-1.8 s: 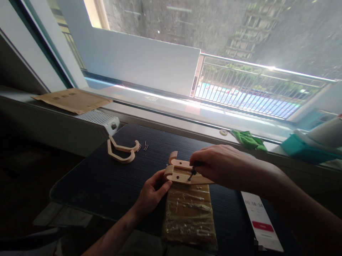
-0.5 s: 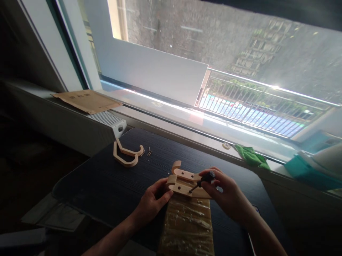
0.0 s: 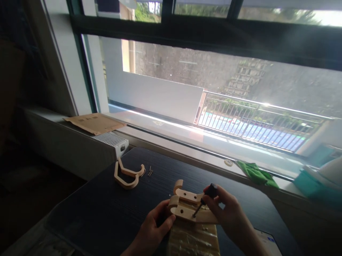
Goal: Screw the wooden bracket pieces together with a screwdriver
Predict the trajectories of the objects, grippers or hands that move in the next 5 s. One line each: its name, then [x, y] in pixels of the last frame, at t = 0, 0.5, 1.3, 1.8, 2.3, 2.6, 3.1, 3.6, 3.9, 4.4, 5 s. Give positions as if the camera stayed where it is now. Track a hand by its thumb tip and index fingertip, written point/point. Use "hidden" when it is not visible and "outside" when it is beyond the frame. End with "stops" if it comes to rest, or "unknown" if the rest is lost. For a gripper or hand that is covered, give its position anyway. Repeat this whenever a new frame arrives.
small black-handled screwdriver: [205, 201] [203, 199] [205, 191] [207, 191] [207, 192] [207, 190] [205, 189] [207, 191] [208, 189] [207, 189] [207, 191]
small metal screw: [193, 216] [196, 219] [202, 207] [203, 207] [204, 207] [203, 207] [207, 206] [210, 207] [209, 206] [205, 207] [203, 207]
left hand: [175, 215]/[177, 203] [180, 229]/[175, 197] [184, 210]/[181, 193] [184, 211]/[185, 197] [183, 209]/[179, 191] [184, 210]/[183, 194] [184, 208]/[182, 194] [185, 207]/[182, 194] [185, 207]/[183, 194] [185, 209]/[184, 196] [184, 211]/[184, 197]
right hand: [205, 196]/[204, 195] [203, 195]/[201, 186] [204, 186]/[199, 177] [208, 182]/[202, 178] [207, 184]/[202, 176] [206, 180]/[204, 180] [202, 176]/[200, 177] [206, 178]/[202, 181] [207, 174]/[207, 180] [207, 175]/[208, 181] [207, 182]/[206, 183]

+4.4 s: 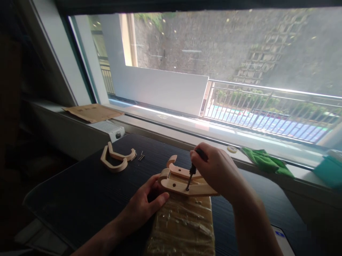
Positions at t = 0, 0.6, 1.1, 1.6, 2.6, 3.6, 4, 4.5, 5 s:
right hand: [193, 153]/[195, 161] [192, 161]/[192, 163] [193, 157]/[198, 165] [191, 157]/[196, 163] [192, 164]/[191, 164] [192, 158]/[198, 167] [193, 162]/[192, 165] [193, 165]/[190, 162] [191, 161]/[192, 166]

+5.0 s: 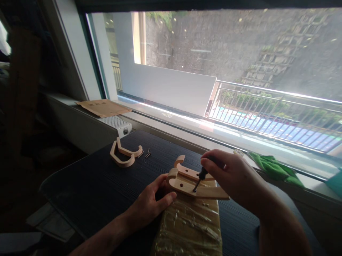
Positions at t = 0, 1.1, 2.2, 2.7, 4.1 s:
right hand: [202, 162]/[202, 167] [205, 161]/[209, 167] [207, 160]/[210, 167] [206, 167]/[203, 169] [206, 159]/[208, 167]

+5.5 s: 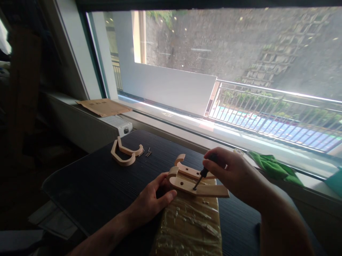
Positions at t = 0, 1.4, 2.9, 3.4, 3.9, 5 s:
right hand: [204, 163]/[204, 165] [206, 164]/[203, 165] [208, 161]/[208, 164] [204, 162]/[210, 171] [203, 167]/[204, 171] [204, 165]/[201, 171]

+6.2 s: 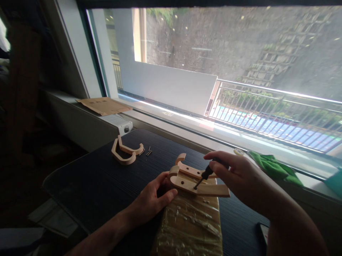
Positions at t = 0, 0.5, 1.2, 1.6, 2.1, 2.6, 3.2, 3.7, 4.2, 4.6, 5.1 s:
right hand: [211, 163]/[203, 161] [209, 157]/[210, 166] [205, 160]/[209, 164] [208, 158]/[212, 165] [206, 162]/[205, 165] [202, 164]/[200, 164] [208, 159]/[211, 166] [205, 162]/[208, 169] [207, 174]/[201, 173] [206, 161]/[213, 171] [204, 165]/[207, 170]

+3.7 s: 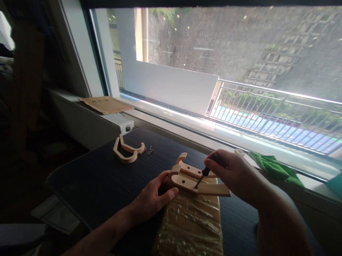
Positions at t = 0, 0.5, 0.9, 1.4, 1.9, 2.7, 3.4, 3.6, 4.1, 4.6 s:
right hand: [206, 162]/[209, 168] [208, 174]/[203, 173] [207, 161]/[214, 170] [205, 165]/[208, 169] [205, 166]/[202, 165] [205, 162]/[209, 165] [207, 161]/[210, 170] [208, 156]/[214, 166] [207, 162]/[210, 168] [210, 158]/[205, 161]

